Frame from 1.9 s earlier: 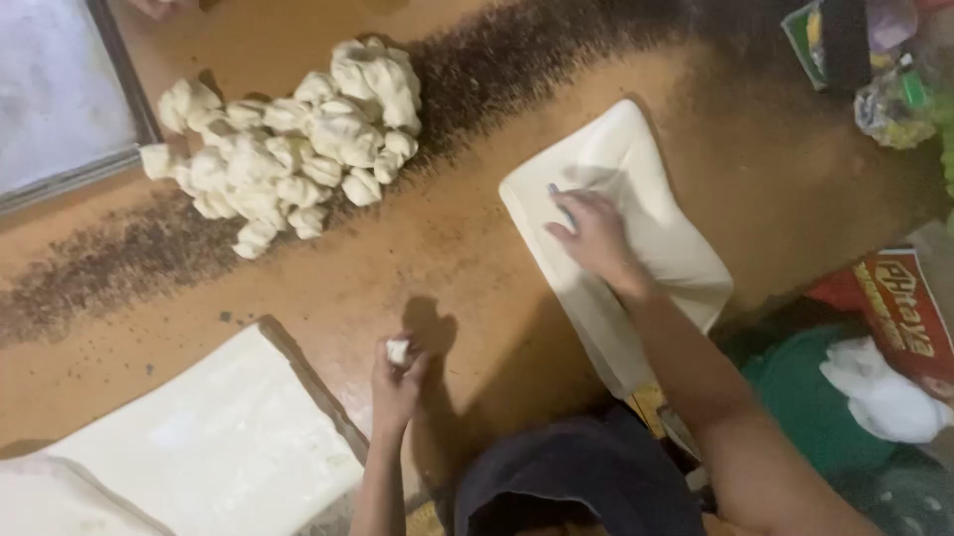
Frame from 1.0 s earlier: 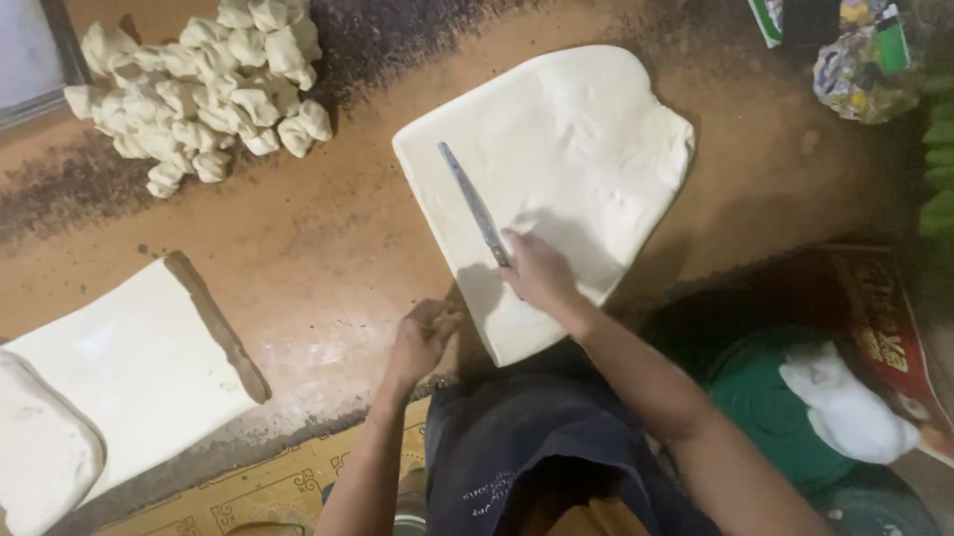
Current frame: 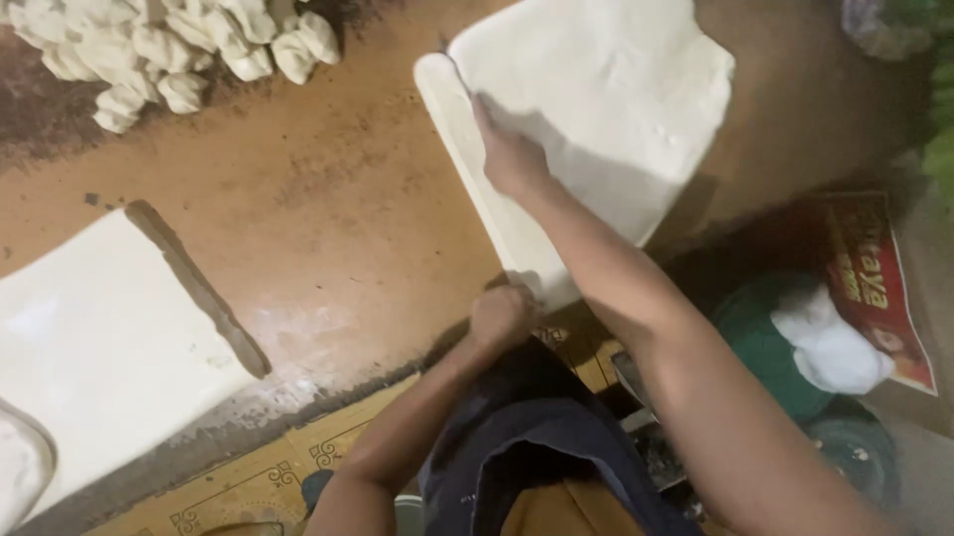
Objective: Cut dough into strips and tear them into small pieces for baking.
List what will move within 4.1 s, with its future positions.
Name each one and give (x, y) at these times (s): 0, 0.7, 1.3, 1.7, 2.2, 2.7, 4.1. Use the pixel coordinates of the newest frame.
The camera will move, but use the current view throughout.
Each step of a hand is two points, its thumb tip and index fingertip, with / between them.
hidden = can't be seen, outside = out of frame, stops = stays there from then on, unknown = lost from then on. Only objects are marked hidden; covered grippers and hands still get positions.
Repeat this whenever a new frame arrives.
long knife: (480, 107) (575, 215) (573, 235) (638, 318) (513, 34) (655, 345) (643, 142)
dough strip: hidden hidden (515, 177) (532, 198) (510, 175) stops
left hand: (542, 309)/(526, 312) (354, 296)/(340, 284) (552, 292)/(549, 289) (467, 307)/(458, 298) (595, 277)/(574, 292) (562, 303)/(551, 302) (523, 294)/(513, 287)
right hand: (502, 153)/(478, 98) (581, 268)/(568, 219) (593, 282)/(577, 227) (668, 368)/(649, 319) (549, 101)/(529, 47) (697, 391)/(661, 350) (628, 248)/(654, 181)

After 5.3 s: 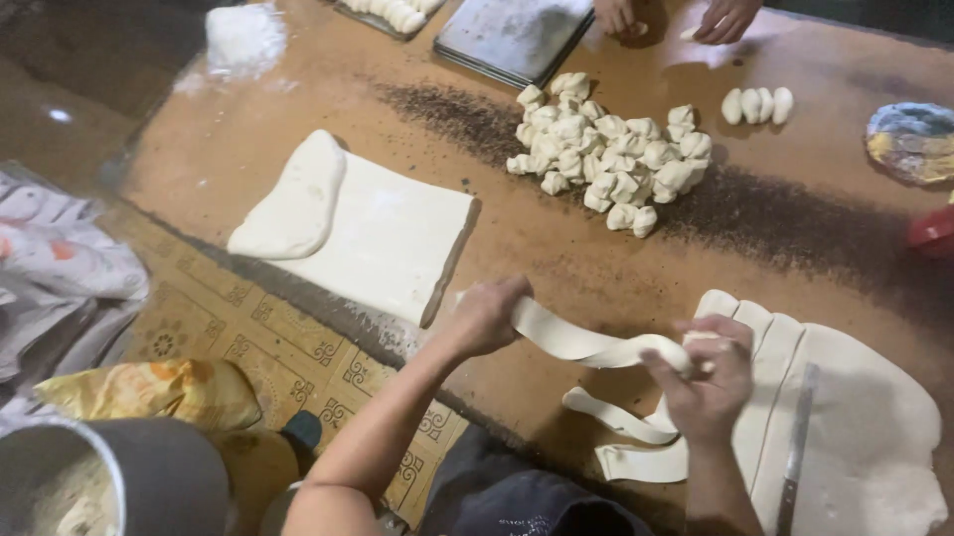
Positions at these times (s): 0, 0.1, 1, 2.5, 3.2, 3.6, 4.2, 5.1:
dough strip: (599, 350) (567, 369) (478, 333) (485, 328) (457, 302) (458, 300) (499, 308) (537, 304)
left hand: (521, 328)/(526, 301) (552, 403)/(566, 327) (564, 340)/(555, 345) (540, 347)/(553, 347) (525, 328)/(529, 282) (523, 327)/(532, 312) (522, 329)/(541, 279) (544, 317)/(547, 310)
right hand: (649, 353)/(683, 358) (613, 362)/(635, 358) (548, 312)/(563, 314) (563, 322)/(590, 295) (526, 312)/(565, 268) (502, 304)/(506, 286) (503, 312)/(515, 317) (517, 298)/(534, 280)

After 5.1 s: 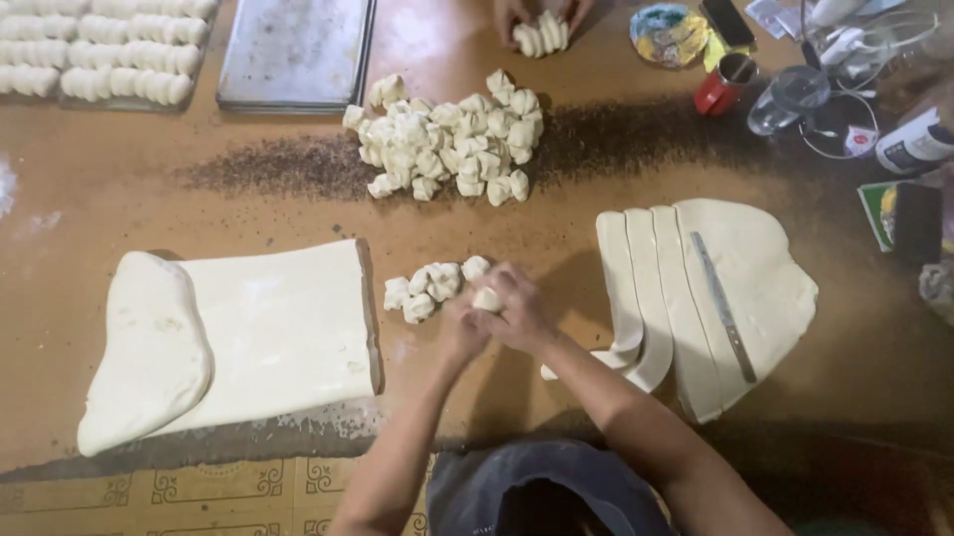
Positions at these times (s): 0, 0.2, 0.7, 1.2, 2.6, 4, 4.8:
dough strip: (480, 304) (503, 354) (483, 302) (474, 300) hidden hidden hidden
dough strip: (625, 313) (625, 313) (625, 313) (625, 313) (625, 313) (475, 357) (454, 351)
bunch of small dough pieces: (428, 287) (428, 287) (428, 287) (428, 287) (594, 95) (568, 126) (568, 126)
left hand: (494, 312)/(492, 304) (509, 358)/(514, 351) (493, 313)/(492, 323) (489, 312)/(486, 273) (505, 167)/(475, 125) (535, 398)/(539, 320) (532, 344)/(518, 346)
right hand: (467, 310)/(472, 285) (495, 302)/(513, 298) (469, 306)/(477, 292) (474, 304)/(467, 290) (578, 125)/(651, 92) (510, 357)/(536, 319) (519, 314)/(528, 313)

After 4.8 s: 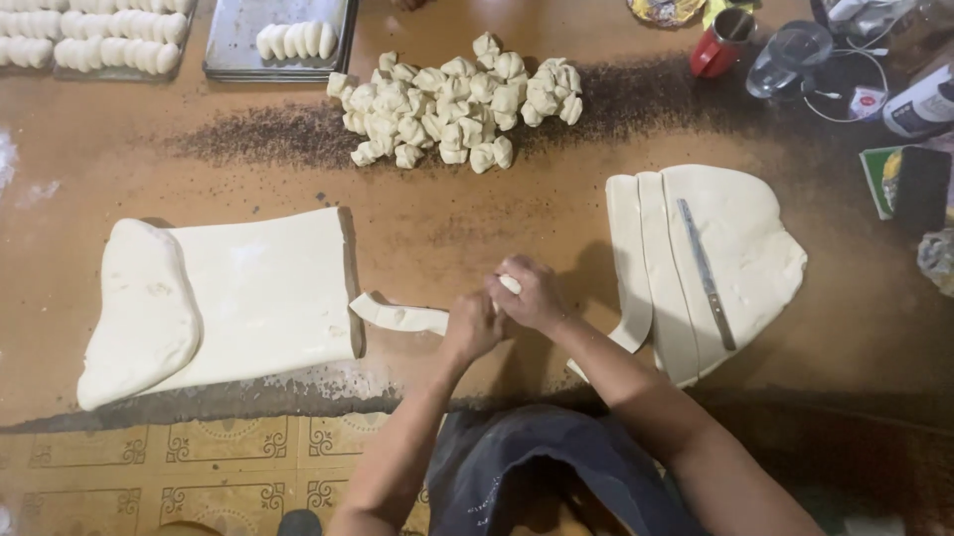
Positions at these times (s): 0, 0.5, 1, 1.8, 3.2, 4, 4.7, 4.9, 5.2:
dough strip: (435, 320) (416, 319) (407, 315) (390, 312) (457, 291) (462, 279) (468, 276) (480, 310) (464, 285)
left hand: (505, 310)/(492, 312) (472, 292)/(474, 267) (450, 309)/(452, 240) (452, 280)/(456, 252) (452, 323)/(448, 242) (462, 292)/(464, 251) (476, 285)/(469, 272) (480, 312)/(470, 323) (439, 319)/(450, 230)
right hand: (485, 277)/(496, 277) (461, 275)/(457, 262) (458, 291)/(458, 246) (446, 273)/(444, 260) (451, 297)/(457, 281) (460, 274)/(457, 268) (465, 276)/(461, 252) (471, 269)/(486, 268) (432, 299)/(434, 246)

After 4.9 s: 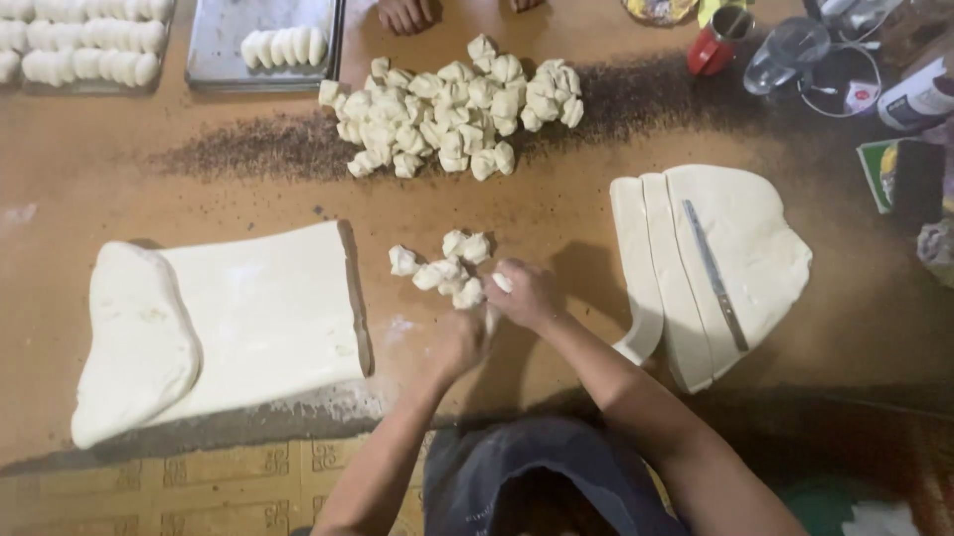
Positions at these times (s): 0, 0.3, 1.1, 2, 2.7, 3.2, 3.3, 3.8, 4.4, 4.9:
dough strip: (489, 319) (464, 291) (497, 309) hidden hidden hidden hidden hidden hidden hidden
dough strip: (642, 290) (642, 290) (642, 290) (642, 290) (649, 309) (450, 338) (424, 323) (422, 325) (413, 331) (411, 322)
left hand: (495, 326)/(485, 337) (455, 336)/(463, 246) (489, 321)/(490, 320) (534, 281)/(542, 258) (593, 304)/(591, 287) (527, 346)/(530, 321) (498, 302)/(487, 288) (504, 300)/(501, 286) (494, 298)/(491, 280) (470, 312)/(462, 241)
right hand: (484, 283)/(499, 281) (450, 318)/(449, 264) (496, 286)/(506, 246) (544, 178)/(547, 162) (734, 230)/(790, 173) (484, 308)/(495, 307) (473, 285)/(472, 257) (500, 303)/(512, 265) (485, 284)/(485, 266) (469, 300)/(472, 264)

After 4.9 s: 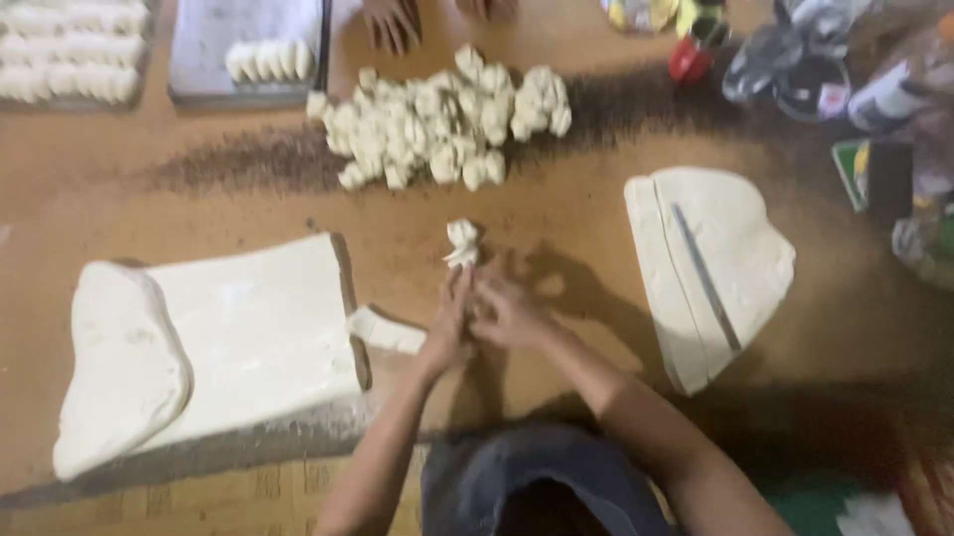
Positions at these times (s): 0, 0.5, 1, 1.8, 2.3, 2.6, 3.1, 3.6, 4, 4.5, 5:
dough strip: (405, 337) (420, 330) (402, 321) (438, 316) (467, 316) (486, 311) (476, 290) (488, 309) (497, 324) hidden hidden
bunch of small dough pieces: (462, 241) (462, 241) (462, 241) (462, 241) (462, 241) (462, 241) (462, 241) (462, 241) (462, 241) (472, 241) (473, 61)
left hand: (467, 325)/(457, 254) (508, 342)/(499, 346) (465, 317)/(465, 302) (484, 320)/(486, 305) (469, 330)/(462, 264) (496, 322)/(490, 327) (502, 306)/(500, 283) (519, 331)/(507, 263) (530, 331)/(519, 338) (468, 265)/(468, 227) (372, 289)/(369, 277)
right hand: (466, 314)/(468, 277) (487, 302)/(495, 275) (441, 321)/(435, 292) (477, 316)/(476, 292) (460, 323)/(456, 298) (485, 289)/(496, 285) (500, 298)/(497, 278) (526, 315)/(517, 281) (501, 290)/(510, 284) (459, 271)/(473, 211) (509, 188)/(530, 140)

